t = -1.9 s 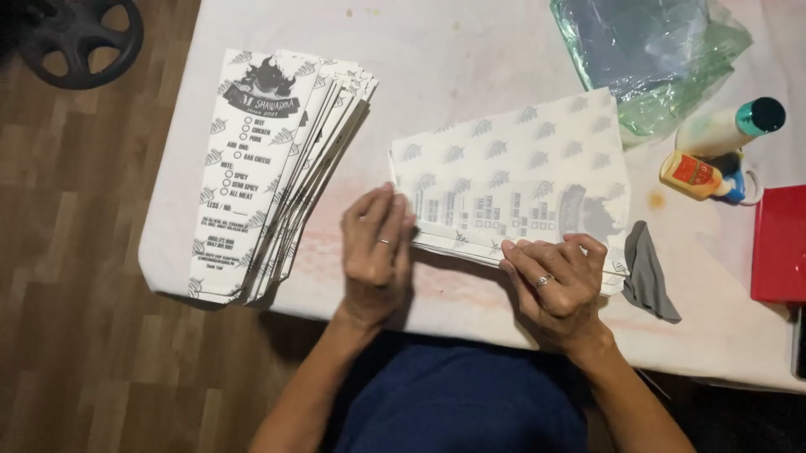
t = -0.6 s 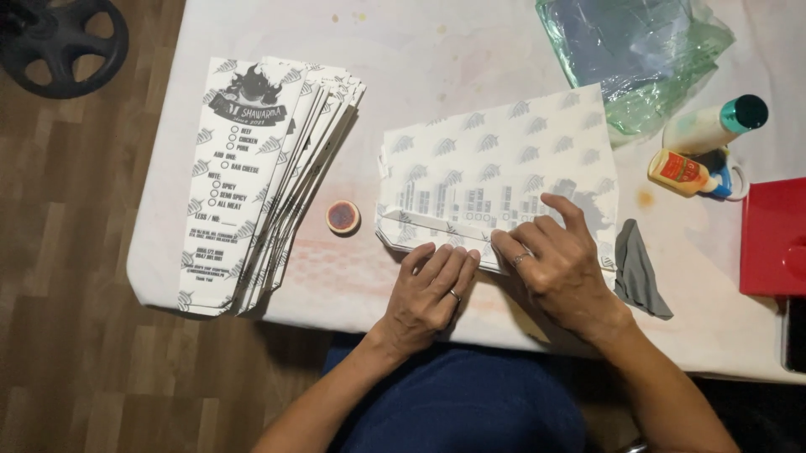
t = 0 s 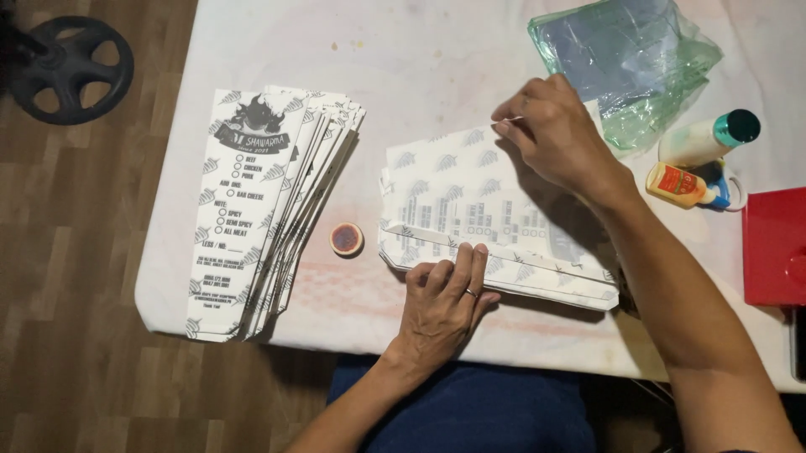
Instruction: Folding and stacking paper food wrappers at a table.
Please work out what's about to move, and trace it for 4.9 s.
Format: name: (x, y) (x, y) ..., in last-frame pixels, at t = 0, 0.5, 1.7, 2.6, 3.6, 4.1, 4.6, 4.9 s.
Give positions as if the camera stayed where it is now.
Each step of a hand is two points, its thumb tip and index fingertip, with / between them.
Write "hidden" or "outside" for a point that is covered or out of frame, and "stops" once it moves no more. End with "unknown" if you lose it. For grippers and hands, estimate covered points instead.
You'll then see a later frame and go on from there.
printed white paper wrapper: (499, 199) (488, 213) (506, 227) (516, 228) (514, 228) (507, 229) (501, 230) (499, 232)
left hand: (500, 291)/(481, 250) (496, 287)/(483, 249) (440, 236)/(440, 236) (444, 239)/(453, 236) (469, 248)/(464, 247) (462, 237)/(478, 240) (514, 304)/(507, 242) (489, 293)/(483, 269)
right hand: (498, 130)/(499, 120) (512, 189)/(512, 191) (496, 250)/(492, 253) (563, 268)/(560, 268) (558, 267)/(559, 266) (570, 273)/(573, 266) (567, 287)/(565, 273) (372, 249)/(364, 239)

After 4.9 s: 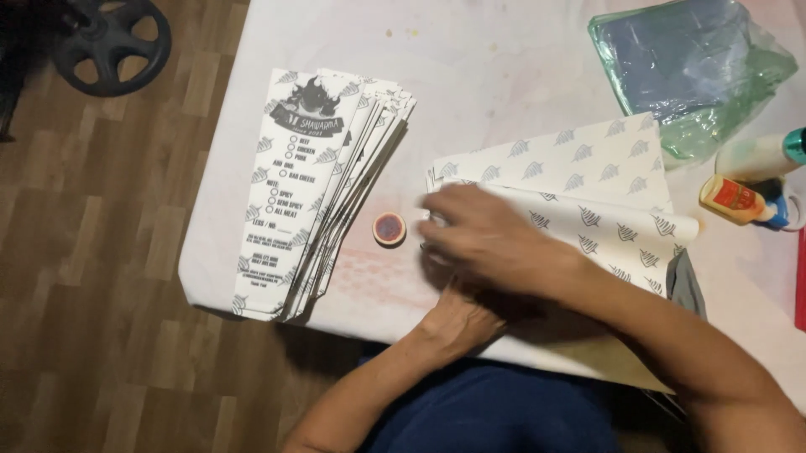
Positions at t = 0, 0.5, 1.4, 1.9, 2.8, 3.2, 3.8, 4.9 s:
small round cap with a dark red center: (389, 228) (470, 223) (643, 214) hidden hidden hidden hidden (742, 254)
printed white paper wrapper: (563, 235) (566, 234) (550, 234) (549, 230) (553, 232) (554, 228) (513, 162) (321, 201)
left hand: (540, 297)/(534, 272) (536, 286)/(538, 285) (517, 280)/(563, 257) (538, 287)/(547, 257) (559, 302)/(562, 251) (525, 248)/(550, 243) (445, 163)/(451, 166) (382, 229)/(347, 205)
right hand: (425, 243)/(418, 232) (539, 229)/(508, 210) (650, 246)/(643, 214) (520, 204)/(503, 198) (592, 205)/(585, 197) (697, 250)/(701, 232) (695, 251)/(701, 234) (581, 286)/(590, 278)

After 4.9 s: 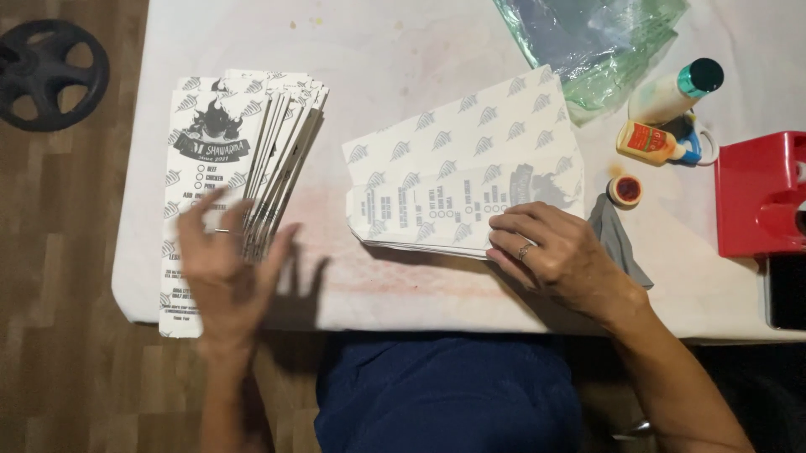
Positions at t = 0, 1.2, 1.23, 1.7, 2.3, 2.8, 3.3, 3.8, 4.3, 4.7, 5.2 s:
left hand: (292, 220)/(249, 201) (426, 238)/(427, 229) (426, 238)/(426, 229) (427, 239)/(424, 229) (427, 240)/(425, 229) (428, 240)/(426, 228) (428, 241)/(424, 228) (426, 237)/(422, 230) (432, 225)/(424, 227) (402, 237)/(402, 230) (374, 231)/(371, 233)
right hand: (487, 246)/(493, 237) (484, 243)/(487, 241) (485, 243)/(487, 241) (484, 248)/(488, 241) (486, 242)/(488, 239) (487, 241)/(489, 239) (484, 245)/(489, 238) (488, 237)/(493, 237) (463, 244)/(470, 236) (434, 239)/(440, 236) (439, 238)/(444, 239)

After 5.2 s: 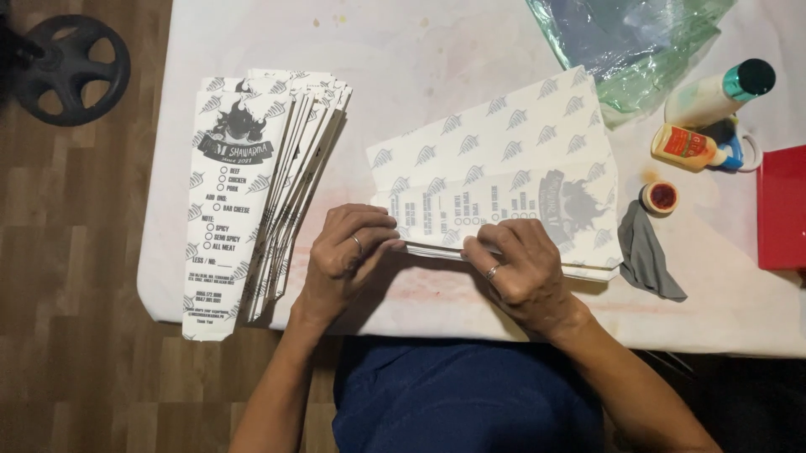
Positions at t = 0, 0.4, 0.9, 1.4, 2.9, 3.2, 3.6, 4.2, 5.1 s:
small round cap with a dark red center: (660, 196) (660, 196) (660, 196) (660, 196) (660, 196) (660, 196) (660, 196) (661, 196) (508, 248)
left hand: (400, 237)/(396, 239) (400, 227)/(390, 234) (403, 223)/(388, 234) (388, 222)/(370, 234) (469, 306)/(491, 242) (468, 308)/(489, 240) (471, 307)/(486, 239) (470, 304)/(491, 238) (474, 296)/(487, 240)
right hand: (466, 246)/(471, 246) (467, 237)/(469, 234) (468, 235)/(469, 230) (470, 233)/(473, 229) (534, 241)/(537, 239) (534, 241)/(541, 236) (569, 237)/(583, 240) (640, 201)/(666, 204) (504, 264)/(505, 246)

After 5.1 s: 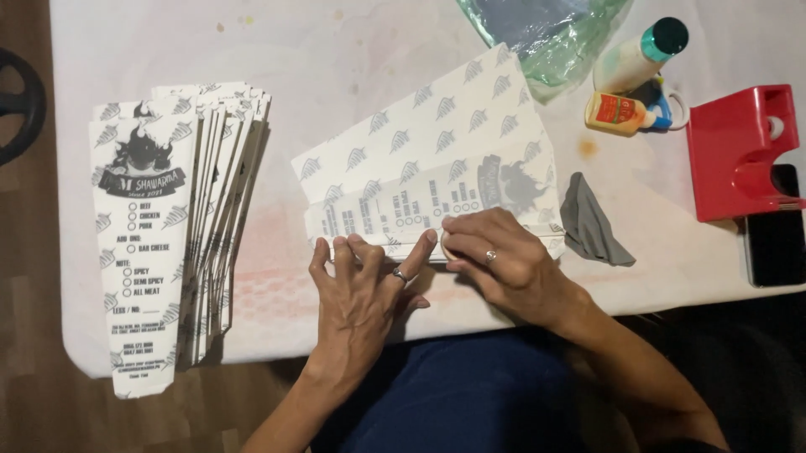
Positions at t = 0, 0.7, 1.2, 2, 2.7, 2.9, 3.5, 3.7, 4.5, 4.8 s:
small round cap with a dark red center: (448, 244) (400, 241) (368, 239) hidden hidden (276, 242) (285, 243) (281, 243) (259, 246) (259, 246)
printed white paper wrapper: (435, 164) (435, 164) (435, 164) (435, 164) (435, 164) (435, 164) (435, 164) (431, 165) (414, 170) (414, 169)
left hand: (429, 294)/(429, 238) (421, 283)/(381, 220) (414, 280)/(385, 225) (347, 249)/(331, 234) (276, 247)/(262, 234) (278, 252)/(262, 231) (296, 243)/(270, 215) (290, 235)/(284, 205) (406, 281)/(408, 267) (340, 239)/(278, 207)
right hand: (449, 260)/(446, 242) (379, 263)/(375, 222) (365, 259)/(360, 198) (446, 250)/(445, 246) (441, 251)/(437, 246) (440, 243)/(440, 243) (438, 237)/(441, 238) stops

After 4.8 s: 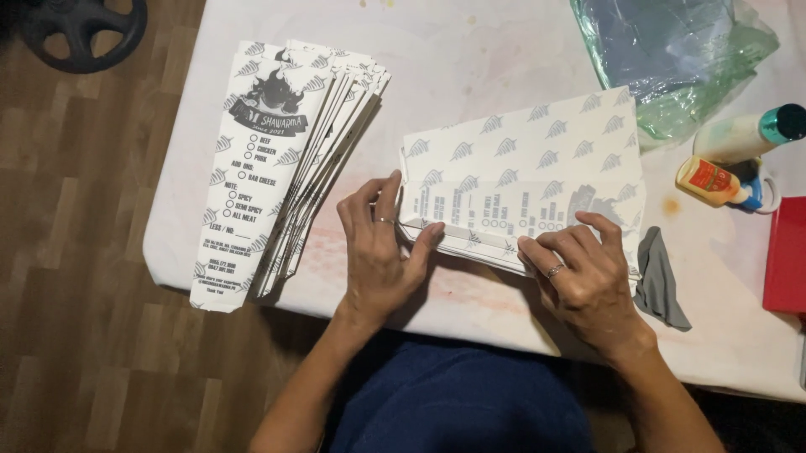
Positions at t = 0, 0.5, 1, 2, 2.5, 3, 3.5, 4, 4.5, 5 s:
printed white paper wrapper: (523, 179) (523, 177) (523, 174) (523, 174) (525, 175) (532, 195) (529, 196) (529, 201) stops
left hand: (439, 221)/(397, 175) (459, 227)/(405, 180) (454, 250)/(438, 224) (506, 272)/(490, 221) (506, 269)/(487, 221) (508, 270)/(488, 223) (502, 260)/(486, 229) (458, 208)/(463, 206) (459, 208)/(462, 210) (474, 216)/(476, 217)
right hand: (523, 246)/(525, 246) (523, 244)/(525, 245) (521, 244)/(522, 245) (533, 215)/(539, 216) (522, 97)/(524, 100) (522, 206)/(530, 206) (514, 217)/(518, 225) (525, 224)/(522, 229) (586, 244)/(586, 247) (579, 239)/(585, 237)

